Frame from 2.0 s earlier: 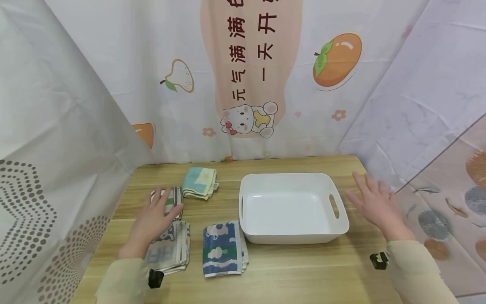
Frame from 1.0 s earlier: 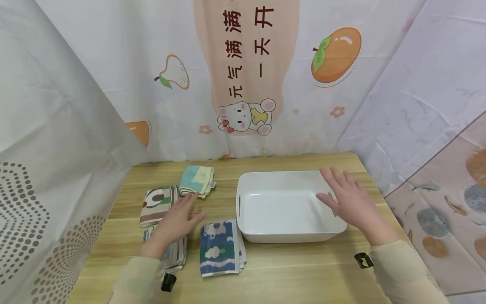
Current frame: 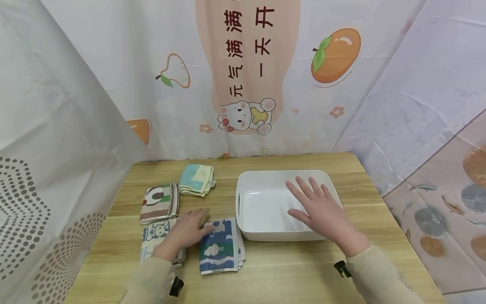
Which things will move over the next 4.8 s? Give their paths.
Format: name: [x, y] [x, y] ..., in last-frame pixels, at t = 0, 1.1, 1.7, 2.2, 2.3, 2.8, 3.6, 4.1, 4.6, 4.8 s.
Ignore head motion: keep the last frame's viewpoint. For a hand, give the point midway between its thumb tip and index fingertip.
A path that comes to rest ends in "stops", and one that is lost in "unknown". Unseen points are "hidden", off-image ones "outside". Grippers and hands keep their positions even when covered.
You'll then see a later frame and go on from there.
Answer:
blue and green patterned folded towel: [220, 246] [220, 246] [221, 247] [220, 247] [219, 248] [217, 247] [202, 241] [199, 238] [207, 236] [210, 235]
left hand: [208, 219] [211, 227] [210, 232] [210, 230] [210, 229] [206, 226] [198, 223] [200, 223] [209, 222] [212, 222]
right hand: [288, 200] [265, 219] [262, 223] [261, 223] [261, 223] [261, 221] [259, 220] [253, 220] [244, 220] [240, 222]

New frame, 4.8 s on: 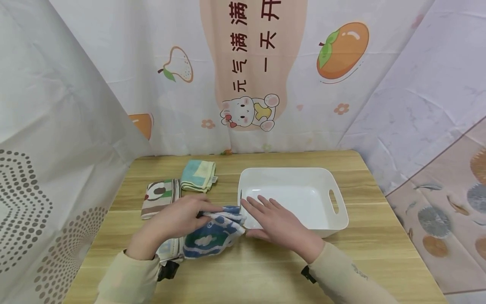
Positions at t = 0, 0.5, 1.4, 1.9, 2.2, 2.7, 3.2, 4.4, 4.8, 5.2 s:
blue and green patterned folded towel: [213, 232] [217, 231] [220, 233] [222, 230] [223, 227] [226, 222] [228, 218] [236, 206] [237, 206] [239, 209]
left hand: [214, 219] [219, 220] [224, 225] [225, 219] [225, 216] [225, 211] [224, 208] [219, 194] [220, 199] [223, 197]
right hand: [242, 219] [235, 225] [238, 223] [240, 221] [242, 220] [242, 214] [243, 209] [253, 199] [256, 196] [261, 191]

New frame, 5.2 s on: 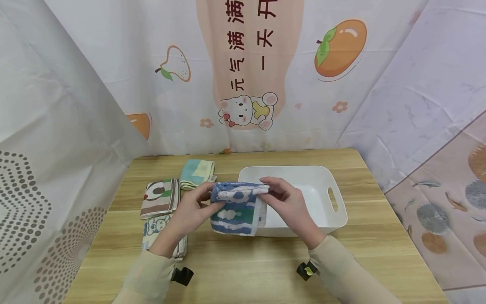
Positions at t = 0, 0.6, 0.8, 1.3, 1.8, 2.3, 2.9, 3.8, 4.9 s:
blue and green patterned folded towel: [238, 208] [239, 209] [240, 207] [241, 203] [243, 201] [246, 200] [253, 195] [268, 190] [277, 195]
left hand: [222, 197] [222, 196] [222, 195] [223, 190] [224, 188] [227, 187] [235, 181] [252, 176] [263, 180]
right hand: [259, 190] [262, 188] [262, 188] [259, 195] [260, 194] [263, 192] [270, 189] [282, 185] [290, 191]

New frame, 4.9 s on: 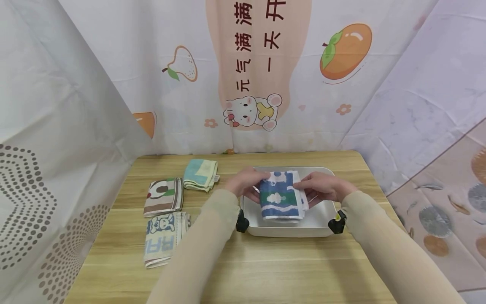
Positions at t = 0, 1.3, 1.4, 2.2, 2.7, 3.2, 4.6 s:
blue and green patterned folded towel: [281, 195] [285, 200] [286, 200] [287, 201] [286, 204] stops
left hand: [268, 180] [271, 187] stops
right hand: [294, 191] [296, 196] [296, 196] [297, 197] [297, 200] [296, 201] [299, 204]

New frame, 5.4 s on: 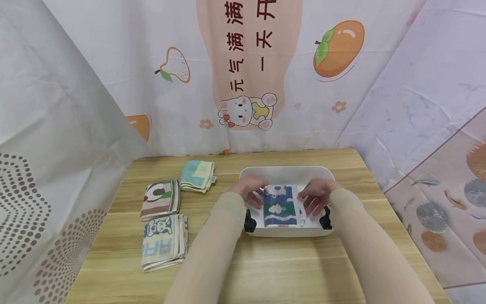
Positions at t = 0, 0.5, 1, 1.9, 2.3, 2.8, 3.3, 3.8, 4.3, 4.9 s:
left hand: [265, 186] [262, 178] [244, 175] [204, 181] [189, 187] [177, 192] [166, 200] [155, 207] [145, 212] [140, 220]
right hand: [299, 199] [303, 192] [313, 184] [333, 177] [339, 179] [339, 189] [337, 193] stops

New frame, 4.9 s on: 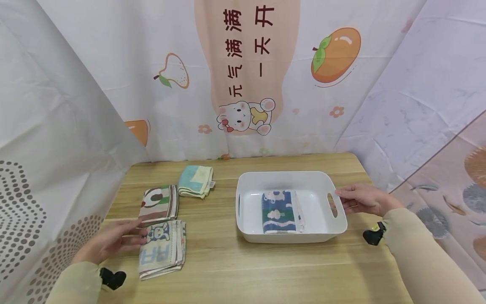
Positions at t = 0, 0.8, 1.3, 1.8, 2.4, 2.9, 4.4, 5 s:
left hand: [138, 225] [135, 234] [136, 237] [139, 239] [141, 241] [142, 243] [145, 239] [146, 239]

